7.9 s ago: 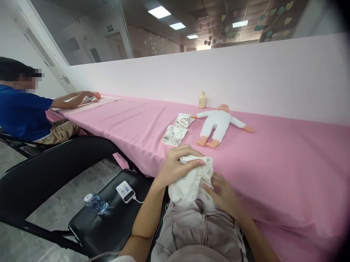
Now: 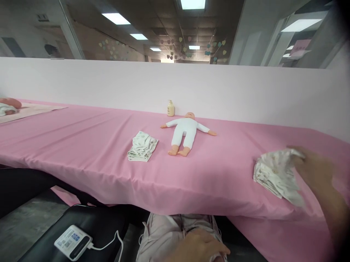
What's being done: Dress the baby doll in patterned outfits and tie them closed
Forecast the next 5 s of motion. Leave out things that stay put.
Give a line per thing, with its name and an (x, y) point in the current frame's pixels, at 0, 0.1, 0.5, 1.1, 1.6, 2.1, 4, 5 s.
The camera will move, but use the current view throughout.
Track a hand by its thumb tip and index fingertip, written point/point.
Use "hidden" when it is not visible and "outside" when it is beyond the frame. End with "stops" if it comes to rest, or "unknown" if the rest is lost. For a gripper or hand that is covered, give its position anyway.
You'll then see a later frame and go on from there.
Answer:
baby doll with white cloth body: (186, 129) (186, 129) (186, 129) (186, 129) (186, 129) (186, 129) (186, 129) (186, 106)
white patterned baby shirt: (282, 171) (285, 151) (200, 171) (202, 140) (214, 169) (166, 166) (225, 155) (212, 139)
right hand: (293, 156)/(288, 148) (300, 137)/(296, 125) (209, 131)/(216, 134) (234, 127)/(227, 126) (238, 143)/(227, 139) (234, 162)/(227, 151) (234, 142)/(238, 145) (213, 129)/(212, 130)

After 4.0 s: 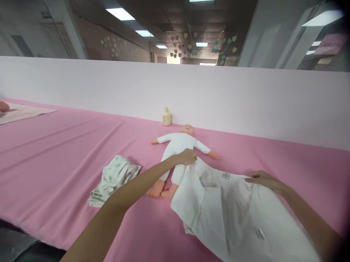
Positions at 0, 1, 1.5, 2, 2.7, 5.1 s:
baby doll with white cloth body: (179, 146) (173, 144) hidden hidden (222, 181) (213, 185)
white patterned baby shirt: (232, 215) (186, 180) stops
left hand: (194, 158)/(194, 162) (183, 142)/(181, 137) unknown
right hand: (245, 180)/(252, 184) (216, 153)/(216, 153) (170, 181)/(171, 183) (175, 166)/(174, 170) (234, 178)/(230, 169) (231, 179)/(230, 178)

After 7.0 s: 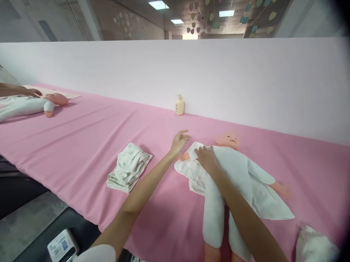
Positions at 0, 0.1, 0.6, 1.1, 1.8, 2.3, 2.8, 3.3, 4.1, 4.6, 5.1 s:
baby doll with white cloth body: (230, 169) (229, 169) (231, 170) (229, 170) (224, 174) (224, 173) (211, 172) (211, 172) (214, 176) (204, 175) (203, 175)
white patterned baby shirt: (196, 172) (196, 172) (200, 172) (189, 166) (196, 171) (194, 169) (185, 172) (184, 174) (202, 163) (193, 163) (192, 161)
left hand: (187, 136)/(188, 131) (187, 132)/(187, 126) (201, 159)/(199, 147) (184, 144)/(189, 133) (200, 152)/(194, 153) (196, 143)/(196, 150) (201, 142)/(201, 149) (202, 157)/(200, 145) (234, 179)/(242, 170) (231, 169)/(235, 160) (229, 159)/(228, 155)
right hand: (198, 157)/(194, 152) (199, 154)/(195, 147) (214, 145)/(216, 135) (199, 155)/(194, 144) (223, 148)/(216, 148) (238, 150)/(236, 157) (219, 146)/(221, 153) (222, 147)/(224, 158) (243, 164)/(247, 173) (245, 157)/(234, 155) (228, 161)/(230, 161)

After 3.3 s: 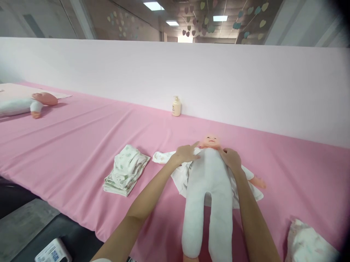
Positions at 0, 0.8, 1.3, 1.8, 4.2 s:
baby doll with white cloth body: (209, 172) (212, 175) (203, 174) (201, 175) (202, 163)
white patterned baby shirt: (183, 175) (201, 163) (192, 164) (190, 162) (180, 153)
left hand: (200, 157)/(198, 146) (232, 178)/(240, 169) (229, 169)/(232, 159) (227, 159)/(226, 155) unknown
right hand: (219, 148)/(222, 158) (239, 163)/(243, 172) (242, 157)/(232, 155) (225, 161)/(227, 161) unknown

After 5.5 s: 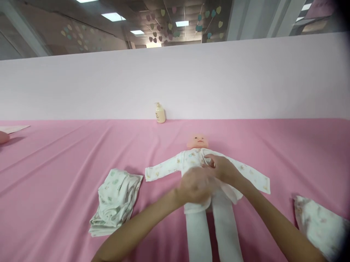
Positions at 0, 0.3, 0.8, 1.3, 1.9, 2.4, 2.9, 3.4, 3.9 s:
baby doll with white cloth body: (203, 175) (203, 175) (203, 175) (212, 205) (205, 173) (197, 164) stops
white patterned baby shirt: (196, 162) (200, 172) (184, 173) (174, 162) stops
white patterned baby pants: (323, 226) (323, 226) (323, 226) (323, 226) (323, 226) (326, 231) (213, 253) (226, 226) (213, 172)
right hand: (205, 164)/(202, 159) (214, 167)/(209, 163) (229, 167)/(226, 162) outside/(231, 255) (214, 225)/(216, 200) (310, 253)/(316, 229) outside unknown

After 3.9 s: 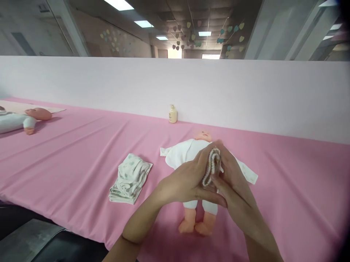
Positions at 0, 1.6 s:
white patterned baby pants: (213, 167) (212, 184)
left hand: (227, 202)/(221, 146) (191, 145)/(201, 140)
right hand: (215, 171)/(217, 144) (251, 149)/(256, 140)

